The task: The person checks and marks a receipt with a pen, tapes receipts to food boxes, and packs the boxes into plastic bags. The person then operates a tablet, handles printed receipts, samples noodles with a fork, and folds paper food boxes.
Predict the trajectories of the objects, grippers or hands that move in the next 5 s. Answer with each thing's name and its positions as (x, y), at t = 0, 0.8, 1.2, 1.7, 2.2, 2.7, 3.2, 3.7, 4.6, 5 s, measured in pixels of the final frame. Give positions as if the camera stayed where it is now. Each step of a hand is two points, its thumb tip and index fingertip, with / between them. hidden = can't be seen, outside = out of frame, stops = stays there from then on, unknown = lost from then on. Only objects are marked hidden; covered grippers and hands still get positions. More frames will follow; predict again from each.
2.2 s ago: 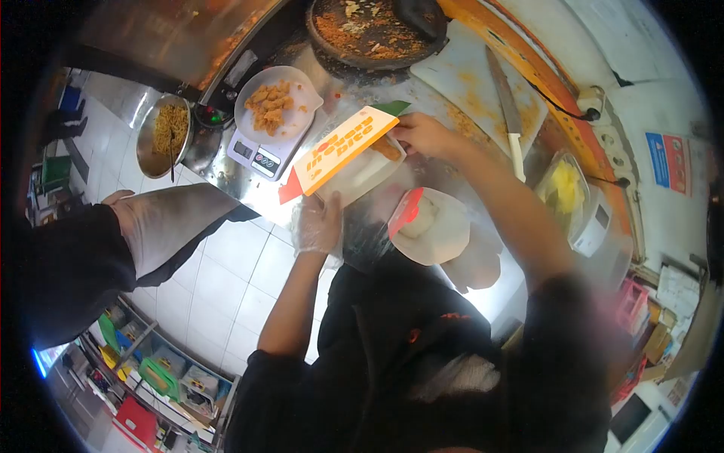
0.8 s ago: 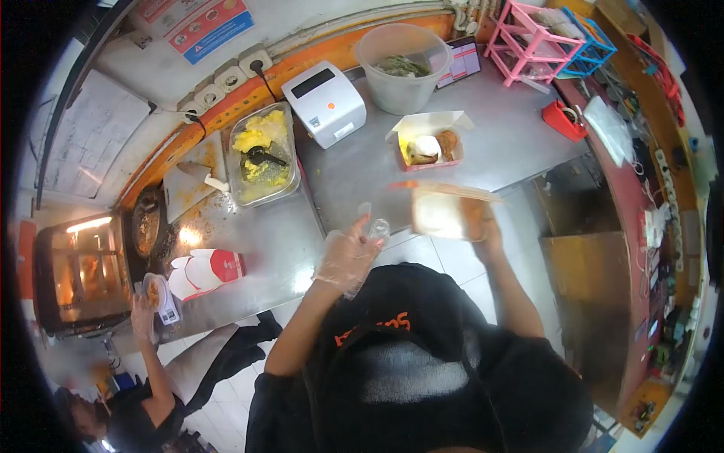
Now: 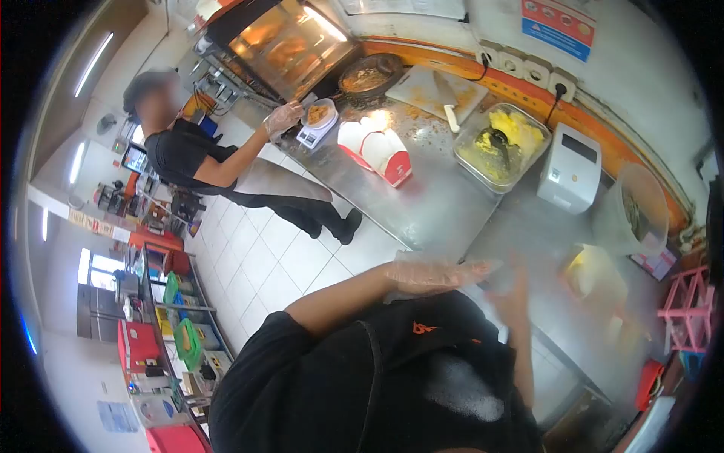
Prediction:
printed order receipt: hidden (206, 44) (206, 44) (205, 43) (213, 57) (249, 62) (302, 90) (584, 356) (705, 296) (675, 301)
left hand: (466, 290)/(492, 271) (356, 223)/(368, 214) (303, 149)/(304, 129) (200, 51)/(196, 55) (193, 67)/(182, 60) (226, 96)/(227, 56) (252, 122)/(283, 67) (456, 405)/(609, 307) unknown
right hand: (499, 283)/(515, 262) (342, 194)/(346, 212) (314, 163)/(321, 181) (383, 171)/(361, 171) (351, 170)/(337, 167) (361, 203)/(373, 207) (397, 309)/(406, 312) (405, 442)/(407, 446) (608, 320)/(617, 307) (631, 351)/(639, 340)

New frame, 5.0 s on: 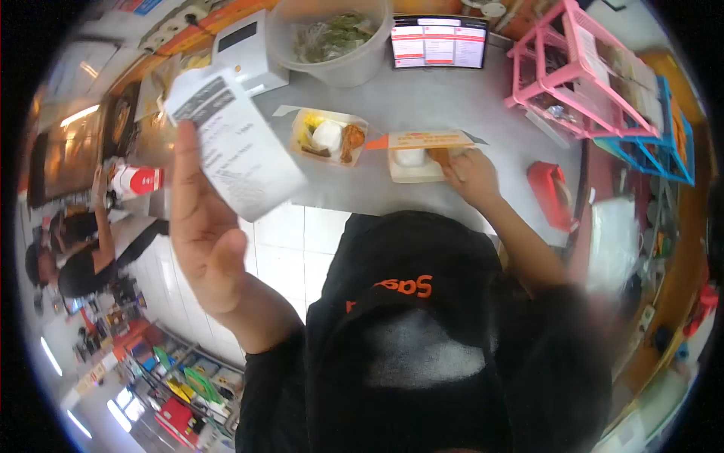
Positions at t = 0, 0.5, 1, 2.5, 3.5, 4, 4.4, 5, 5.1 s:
white and orange food box with rice and fried chicken: (424, 156) hidden hidden (465, 138) stops
printed order receipt: (235, 142) (467, 199) (547, 174) (112, 235) (146, 190) (433, 196) (503, 197) hidden hidden
left hand: (239, 242)/(193, 127) (484, 393)/(339, 174) (535, 344)/(483, 122) (146, 287)/(104, 238) (147, 254)/(148, 170) (426, 281)/(387, 166) (495, 212)/(502, 188) unknown
right hand: (451, 176)/(455, 156) (480, 137)/(470, 132) (493, 203)/(490, 183) (354, 80)/(354, 78) (475, 240)/(477, 236) (503, 161)/(507, 148) (559, 172)/(563, 158) (514, 202)/(517, 194) (510, 203)/(513, 195)

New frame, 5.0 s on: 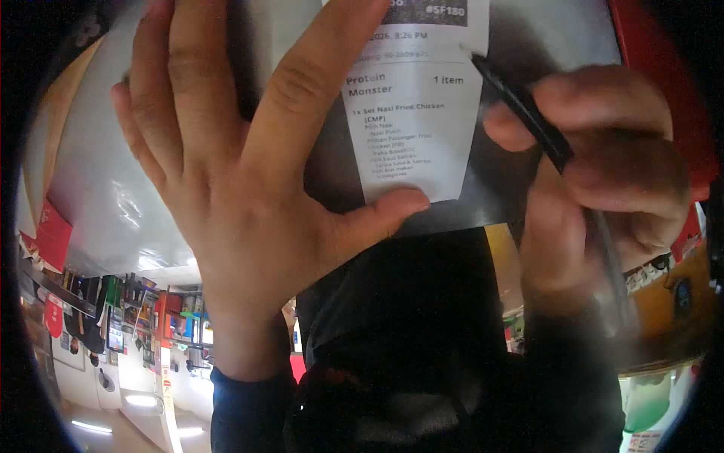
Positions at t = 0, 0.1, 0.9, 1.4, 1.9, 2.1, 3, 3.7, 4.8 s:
black pen: (552, 145) (564, 143) (523, 175) (476, 151) (525, 156) (457, 207) hidden hidden hidden
red tape dispenser: hidden hidden hidden hidden hidden hidden hidden (698, 152) (669, 115)
right hand: (552, 192)/(601, 164) (518, 181)/(561, 159) (471, 201)/(520, 220) (479, 180)/(508, 185) (487, 205)/(559, 230) (478, 251)/(507, 260) unknown

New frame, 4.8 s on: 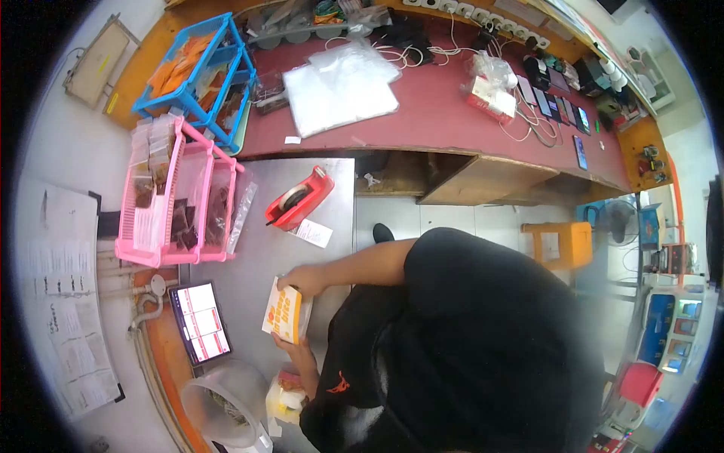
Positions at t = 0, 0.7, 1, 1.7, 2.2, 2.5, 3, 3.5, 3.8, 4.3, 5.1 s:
white and orange food box with rice and fried chicken: (287, 310) (297, 313) (296, 318) (299, 315) (288, 304) (287, 304) (287, 296) (306, 295) stops
printed order receipt: (312, 232) (312, 232) (312, 232) (312, 232) (312, 232) (312, 232) (312, 232) (312, 232) (312, 232) (320, 215) (312, 301)
left hand: (302, 335)/(277, 331) (309, 337)/(285, 331) (313, 340)/(276, 321) (315, 323)/(289, 302) (305, 312)/(273, 308) (305, 311)/(273, 307) (307, 302)/(272, 305) (325, 308)/(292, 293) (298, 289)/(284, 284) (312, 225)/(289, 234) (319, 302)/(300, 302)
right hand: (296, 297)/(283, 291) (328, 319)/(287, 292) (299, 301)/(281, 300) (311, 305)/(287, 302) (307, 179)/(312, 176) (329, 167)/(335, 163) (302, 283)/(306, 279) (345, 286)/(339, 282) (346, 201)/(333, 198) (324, 188)/(298, 182) (330, 160)/(334, 158)

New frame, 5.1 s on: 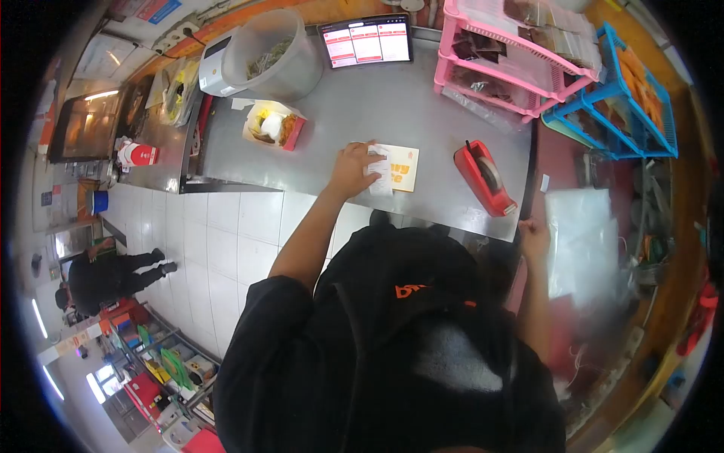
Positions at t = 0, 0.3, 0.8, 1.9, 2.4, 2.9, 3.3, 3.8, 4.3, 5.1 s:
white and orange food box with rice and fried chicken: (391, 168) (391, 168) (381, 166) (396, 169) (421, 172) stops
printed order receipt: (380, 171) (380, 171) (380, 174) (404, 175) stops
clear plastic bag: (594, 257) (594, 257) (594, 257) (594, 257) (597, 256) (609, 265) (647, 281) (662, 307) (680, 329) (624, 179)
left hand: (378, 180)/(382, 160) (374, 177)/(379, 153) (370, 179)/(387, 150) (381, 164)/(370, 140) (407, 154)/(391, 140) (470, 139)/(464, 117) (563, 180)/(573, 161) (600, 224)/(614, 213) (678, 320)/(693, 299) unknown
right hand: (520, 222)/(520, 227) (527, 223)/(530, 228) (384, 161)/(390, 160) (552, 234)/(567, 229) (590, 264)/(595, 257) (618, 272)/(616, 270) (655, 289)/(653, 290) (687, 314)/(680, 314) unknown

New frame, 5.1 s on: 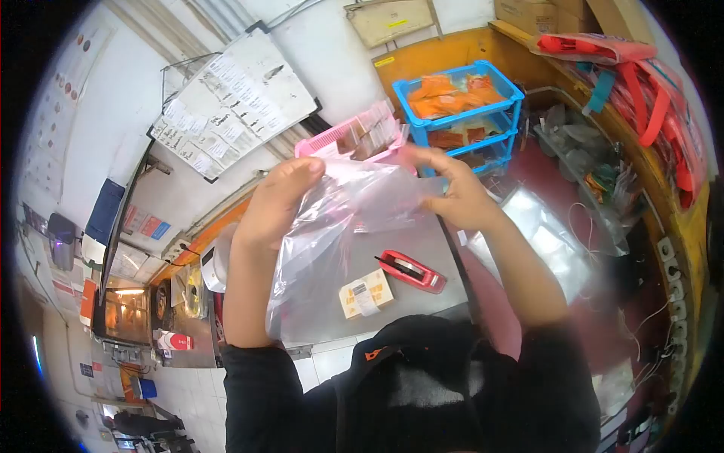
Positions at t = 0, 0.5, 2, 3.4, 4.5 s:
clear plastic bag: (337, 232) (241, 296) (313, 281) (522, 252) (376, 263)
left hand: (317, 160)/(331, 178) (240, 240)/(238, 238) (300, 266)/(299, 267) (478, 275)/(471, 264) (354, 304)/(335, 302)
right hand: (418, 211)/(413, 153) (280, 257)/(280, 261) (384, 263)/(385, 249) (613, 235)/(623, 232) (383, 283)/(377, 268)

